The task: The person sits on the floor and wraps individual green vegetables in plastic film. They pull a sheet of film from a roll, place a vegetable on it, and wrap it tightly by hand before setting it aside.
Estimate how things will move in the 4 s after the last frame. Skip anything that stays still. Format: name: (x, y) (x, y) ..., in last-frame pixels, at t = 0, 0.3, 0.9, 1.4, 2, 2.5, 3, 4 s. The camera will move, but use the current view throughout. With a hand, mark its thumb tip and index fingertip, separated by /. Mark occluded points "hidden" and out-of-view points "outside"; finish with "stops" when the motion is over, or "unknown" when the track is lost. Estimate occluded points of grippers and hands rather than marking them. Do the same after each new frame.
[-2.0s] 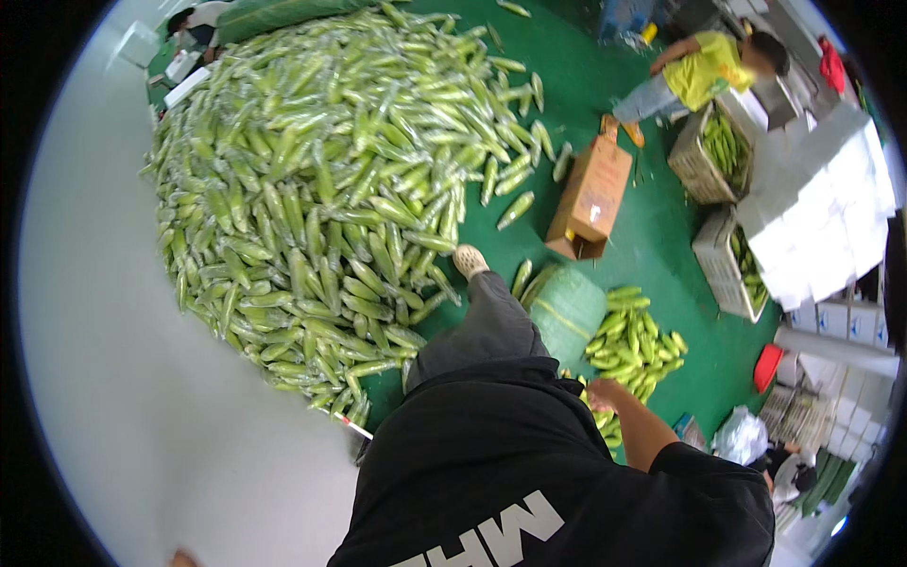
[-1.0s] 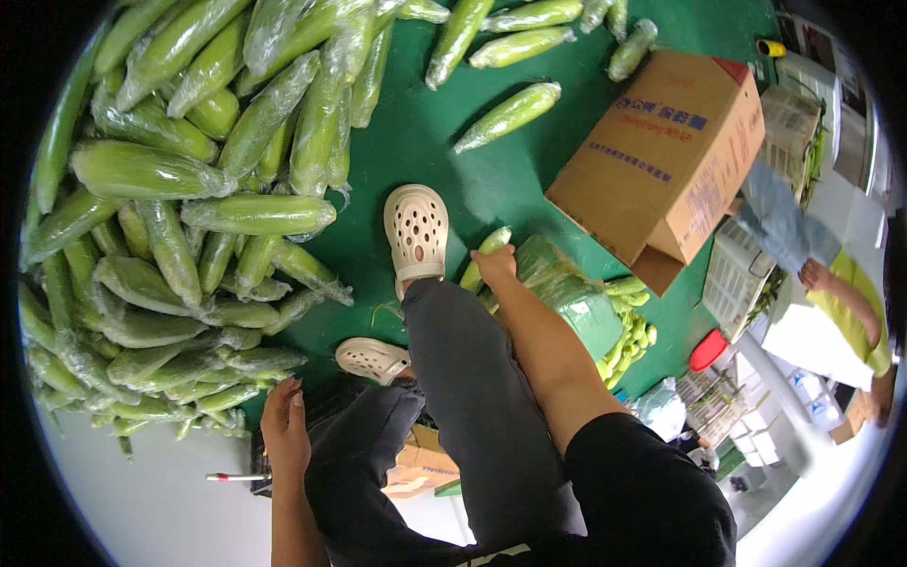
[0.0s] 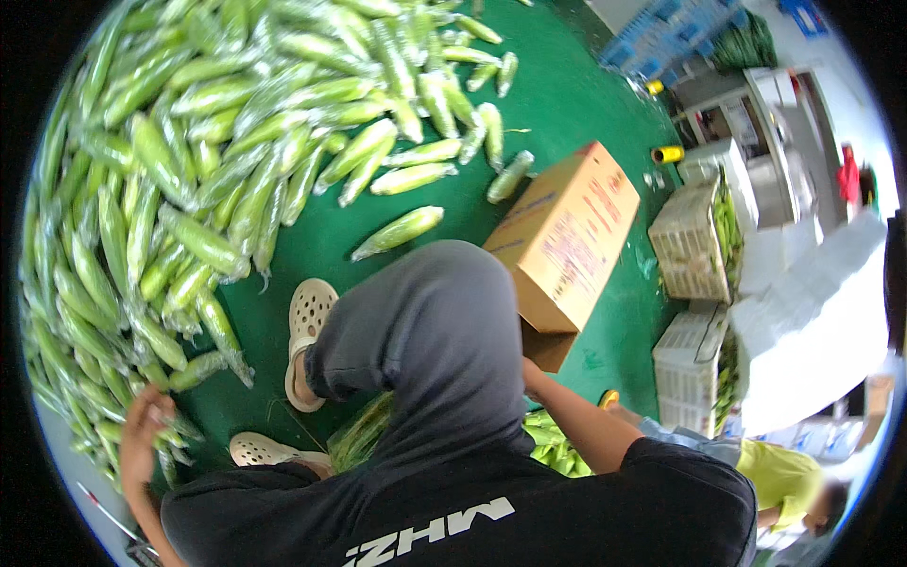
yellow roll of plastic film: hidden (479, 295) (567, 324) (658, 353) (771, 218) (646, 193) (306, 384) (304, 393)
long open cardboard box: (561, 251) (553, 250) (566, 244) (595, 274) (724, 151) (676, 154) stops
left hand: (154, 409)/(154, 387) (165, 442)/(167, 426) (165, 393)/(173, 381) (181, 353)/(188, 344) (166, 373)/(173, 364) (190, 341)/(170, 312) unknown
right hand: (487, 361)/(486, 359) (480, 303)/(507, 300) (524, 292)/(531, 285) (663, 374)/(651, 364) (762, 248)/(761, 234) (704, 277)/(684, 254) (500, 285)/(467, 260) (474, 307)/(483, 315)

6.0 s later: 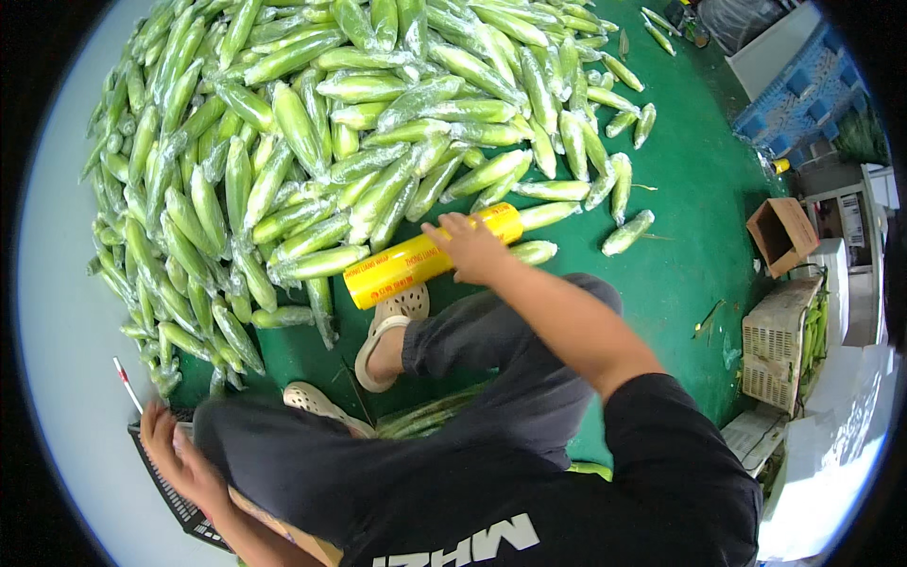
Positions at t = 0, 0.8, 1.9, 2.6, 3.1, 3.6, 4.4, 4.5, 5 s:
yellow roll of plastic film: (432, 255) (309, 353) (318, 535) (284, 490) (294, 471) (294, 475) (299, 494) (300, 499) (311, 544)
film-wrapped ear of corn: hidden hidden (353, 301) (353, 301) (353, 301) (353, 301) (350, 300) (348, 306) (309, 315)
left hand: (175, 432)/(168, 419) (214, 447)/(230, 414) (299, 555)/(281, 478) (260, 497)/(252, 449) (269, 481)/(261, 428) (269, 476)/(259, 432) (296, 501)/(279, 444) (299, 503)/(281, 449) (319, 530)/(273, 471)
right hand: (461, 272)/(433, 220) (318, 391)/(251, 371) (325, 533)/(268, 494) (492, 194)/(494, 208) (484, 203)/(488, 211) (490, 199)/(486, 209) (358, 318)/(347, 311) (354, 313)/(343, 313) (454, 229)/(454, 215)

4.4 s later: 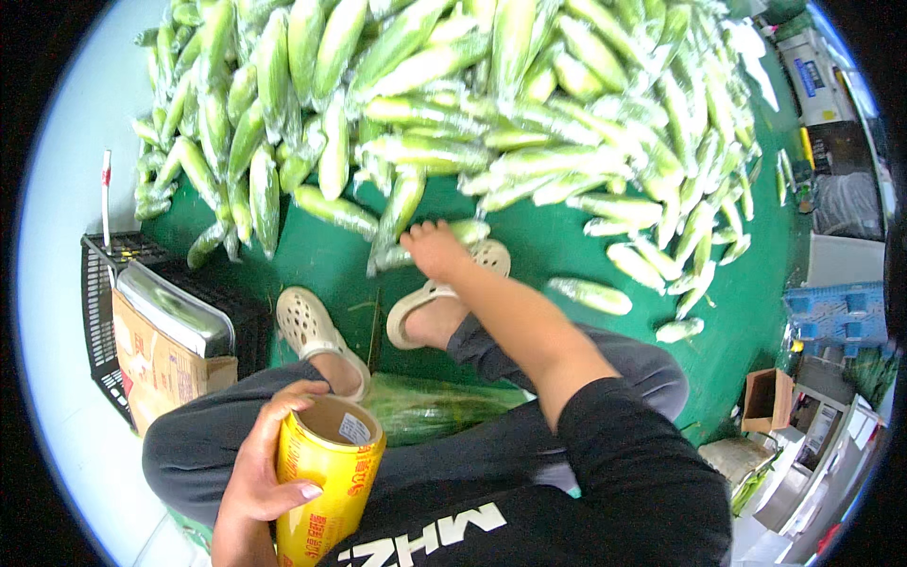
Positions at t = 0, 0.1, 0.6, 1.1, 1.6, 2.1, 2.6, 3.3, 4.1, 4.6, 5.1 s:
yellow roll of plastic film: (323, 485) (319, 489) (298, 533) (314, 556) (292, 543) (273, 534) outside outside (168, 408) (169, 372) (165, 400)
film-wrapped ear of corn: (432, 242) (430, 248) (382, 233) (382, 233) hidden hidden hidden hidden hidden hidden hidden
flattened cardboard sheet: (163, 369) (163, 369) (163, 369) (163, 369) (163, 369) (163, 369) (163, 369) (163, 369) (163, 369) (197, 396) (196, 392)
left hand: (319, 496)/(305, 400) (318, 497)/(306, 408) (324, 526)/(284, 435) outside/(289, 512) (318, 561)/(287, 486) (296, 551)/(256, 479) outside outside (178, 483)/(176, 478) (215, 486)/(236, 484) (248, 522)/(259, 512)
right hand: (419, 261)/(410, 246) (420, 255)/(407, 246) (569, 236)/(574, 222) (400, 200)/(408, 166) (145, 450)/(140, 430) (187, 558)/(168, 543) (244, 558)/(217, 537) (98, 479)/(103, 453) (135, 298)/(145, 300) (136, 271)/(141, 274) (142, 317)/(153, 316)

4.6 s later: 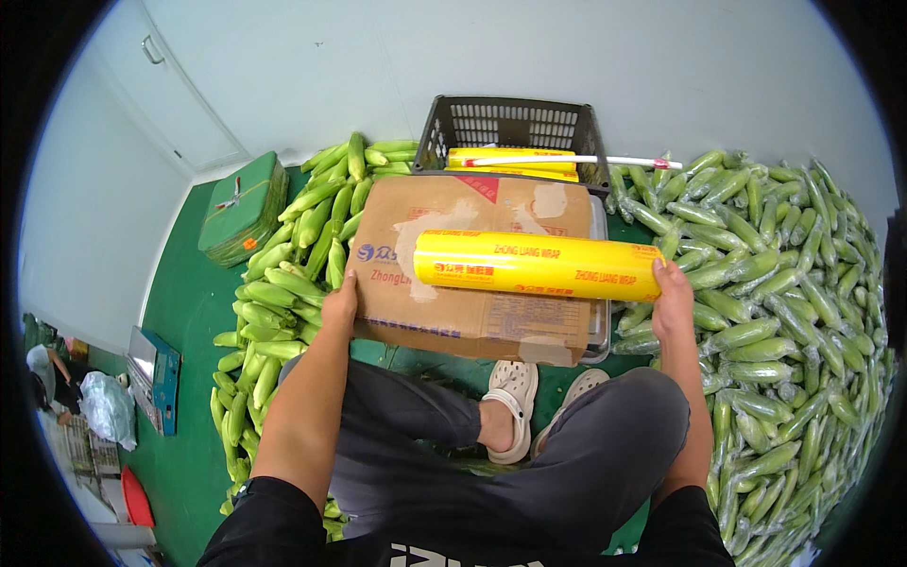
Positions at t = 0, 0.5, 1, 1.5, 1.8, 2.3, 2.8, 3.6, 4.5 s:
yellow roll of plastic film: (539, 265) (501, 250) (508, 240) (502, 253) (509, 257) (510, 275) (508, 277) (509, 259) (500, 250)
flattened cardboard sheet: (471, 266) (478, 268) (478, 268) (478, 268) (478, 268) (478, 268) (484, 277) (490, 272) (490, 272)
left hand: (354, 270)/(350, 291) (337, 330)/(345, 340) (304, 387)/(328, 390) (298, 384)/(307, 391) (381, 183)/(369, 185) (412, 169)/(395, 176) (362, 256)/(365, 265) (394, 224)/(384, 207) (399, 218)/(405, 215)
right hand: (659, 261)/(648, 258) (612, 255)/(600, 258) (617, 238)/(603, 255) (615, 259)/(602, 263) (623, 273)/(616, 267) (613, 308)/(606, 307) (625, 293)/(610, 290) (621, 267)/(615, 268) (602, 258)/(608, 263)

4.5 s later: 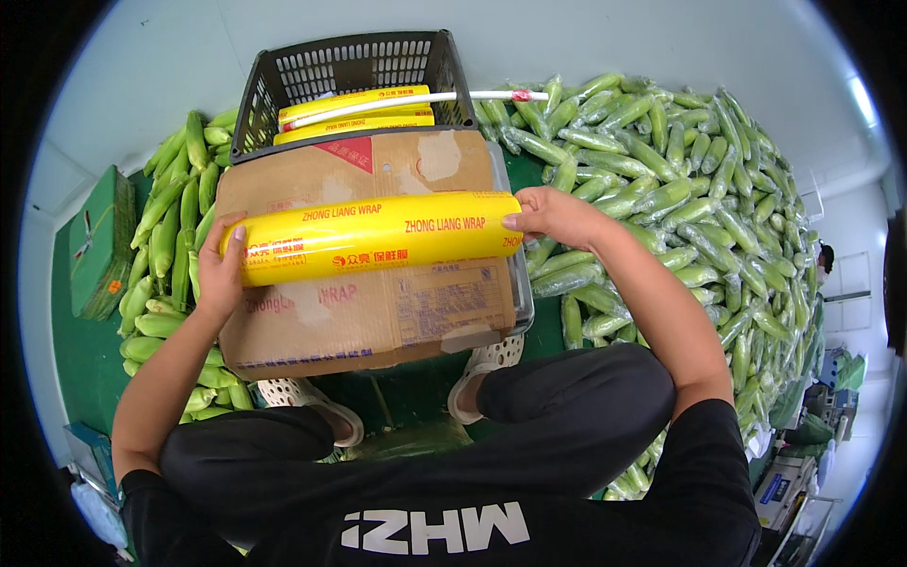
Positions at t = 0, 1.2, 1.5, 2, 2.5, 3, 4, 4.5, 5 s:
yellow roll of plastic film: (373, 237) (368, 236) (376, 236) (374, 236) (377, 241) (375, 253) (374, 257) stops
left hand: (240, 229)/(247, 219) (243, 225)/(249, 215) (288, 225)/(287, 196) (457, 185)/(447, 177) (416, 198)/(404, 188) (381, 212)/(368, 208) (328, 199)/(318, 211) (295, 240)/(293, 231) (296, 215)/(291, 225)
right hand: (502, 221)/(508, 224) (518, 199)/(527, 194) (499, 184)/(509, 188) (478, 180)/(489, 172) (466, 169)/(471, 168) (464, 152)/(469, 156) (460, 149)/(467, 154) (459, 150)/(462, 155) (457, 145)/(460, 149)

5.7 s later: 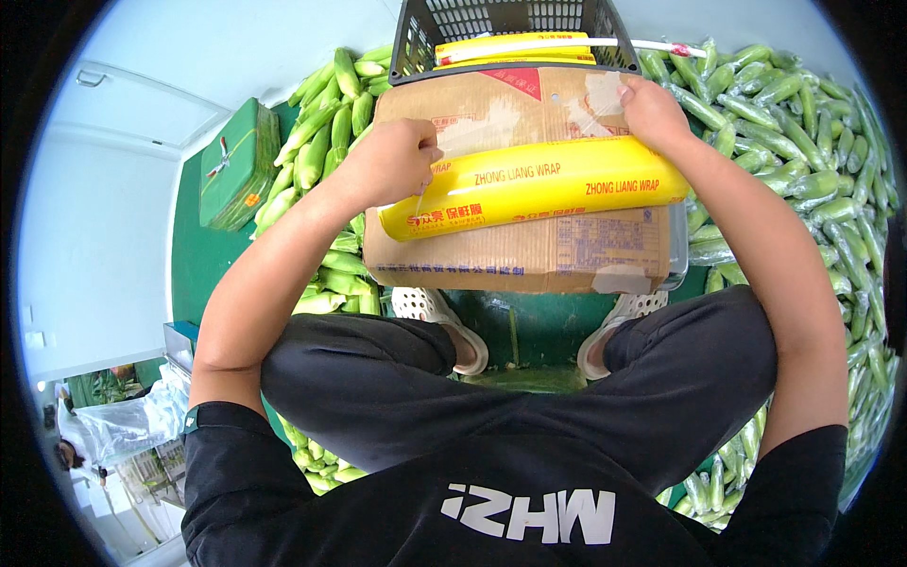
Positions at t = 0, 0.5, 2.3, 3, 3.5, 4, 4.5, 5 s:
yellow roll of plastic film: (533, 183) (531, 184) (536, 183) (532, 187) (523, 184) (531, 209) (532, 189) (537, 196)
left hand: (433, 152)/(422, 162) (437, 147)/(434, 149) (385, 202)/(381, 209) (375, 140)/(368, 148) (391, 126)/(396, 127) (526, 248)/(558, 171) (541, 229)/(559, 157) (556, 239)/(578, 153)
right hand: (622, 87)/(625, 89) (621, 87)/(626, 91) (617, 89)/(622, 91) (633, 82)/(629, 91) (662, 87)/(665, 106) (539, 523)/(448, 481) (608, 180)/(567, 174) unknown

